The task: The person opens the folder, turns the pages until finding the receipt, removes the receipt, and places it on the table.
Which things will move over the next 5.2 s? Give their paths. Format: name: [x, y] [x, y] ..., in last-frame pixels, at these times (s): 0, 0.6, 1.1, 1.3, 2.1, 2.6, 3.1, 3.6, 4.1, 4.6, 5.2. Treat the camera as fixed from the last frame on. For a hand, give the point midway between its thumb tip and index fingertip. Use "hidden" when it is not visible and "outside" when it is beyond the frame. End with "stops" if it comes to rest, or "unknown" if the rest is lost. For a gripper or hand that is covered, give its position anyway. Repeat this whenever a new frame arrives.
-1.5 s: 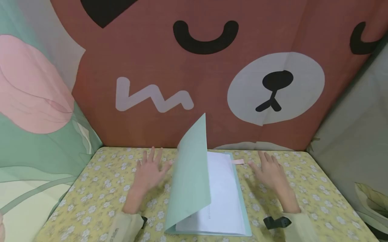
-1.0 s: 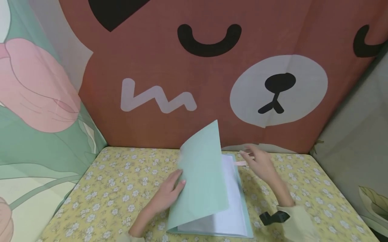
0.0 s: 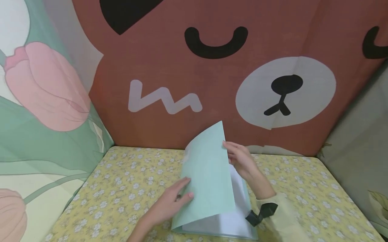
mint green folder: [207, 183] [193, 188] [179, 189] stops
white sheet with a narrow printed table: [238, 205] [238, 205] [238, 205] [238, 205] [238, 205] [238, 205] [238, 205] [238, 205] [238, 205] [238, 205] [216, 191]
left hand: [194, 185] [194, 185] [154, 173] [139, 172] [146, 188] [167, 193] [175, 191] [180, 192] [197, 200] [202, 208] [206, 208]
right hand: [223, 144] [196, 147] [180, 156] [183, 157] [221, 151] [240, 151] [247, 159] [245, 161] [243, 157] [241, 157] [237, 159]

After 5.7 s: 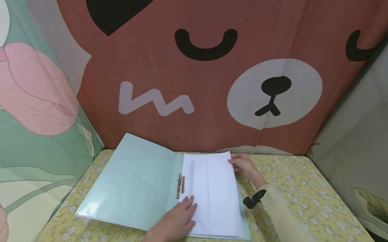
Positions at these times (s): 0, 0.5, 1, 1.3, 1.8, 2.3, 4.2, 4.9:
white sheet with a narrow printed table: [210, 193] [212, 190] [207, 186] [198, 183] [180, 184] [169, 188] [160, 189] [160, 189]
left hand: [198, 214] [196, 207] [196, 202] [190, 194] [177, 180] [156, 182] [138, 202] [153, 204]
right hand: [231, 160] [227, 155] [219, 146] [212, 143] [198, 143] [188, 146] [237, 158] [235, 161]

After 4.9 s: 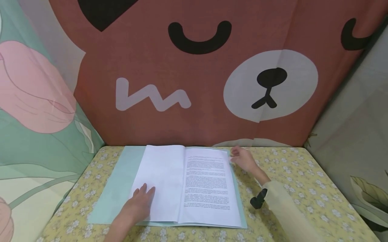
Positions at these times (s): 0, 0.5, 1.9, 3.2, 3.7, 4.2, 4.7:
white sheet with dense paragraphs: [208, 186] [208, 186] [208, 186] [209, 184] [207, 183] [200, 181] [193, 180]
left hand: [153, 197] [183, 198] [184, 198] [180, 197] [161, 198] [155, 198] [152, 198]
right hand: [233, 155] [229, 155] [224, 157] [225, 153] [217, 148] [208, 143] [203, 141]

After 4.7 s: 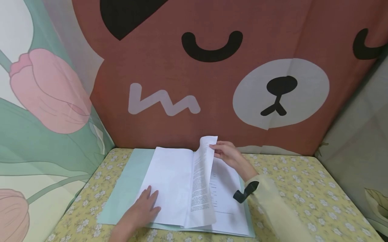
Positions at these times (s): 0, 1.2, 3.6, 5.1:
white sheet with dense paragraphs: [202, 184] [178, 188] [168, 188] [165, 187]
left hand: [160, 201] [173, 181] [145, 196] [187, 197]
right hand: [211, 146] [190, 147] [245, 158] [232, 163]

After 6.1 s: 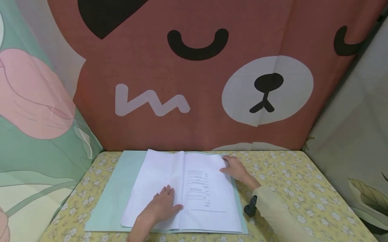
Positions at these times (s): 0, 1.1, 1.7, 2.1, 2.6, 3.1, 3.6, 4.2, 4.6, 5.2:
white sheet with sparse text: [209, 192] [208, 190] [209, 189] [209, 187] [204, 184] [198, 182] [189, 179] [174, 185] [167, 188] [161, 184]
right hand: [223, 163] [225, 157] [224, 156] [220, 152] [214, 145] [205, 143] [199, 142] [185, 144] [178, 147] [195, 142]

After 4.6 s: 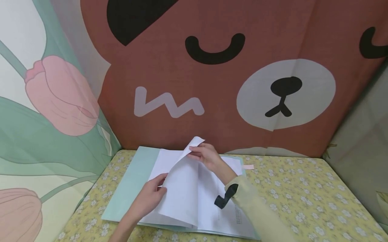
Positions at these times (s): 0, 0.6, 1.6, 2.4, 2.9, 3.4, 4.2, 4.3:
white sheet with sparse text: [180, 188] [174, 184] [171, 187] [171, 188] [173, 188] [172, 186] stops
left hand: [170, 181] [155, 179] [152, 194] [153, 198] [157, 194] [186, 195] [191, 199] unknown
right hand: [192, 148] [208, 144] [240, 156] [242, 163] [240, 165] [236, 165] stops

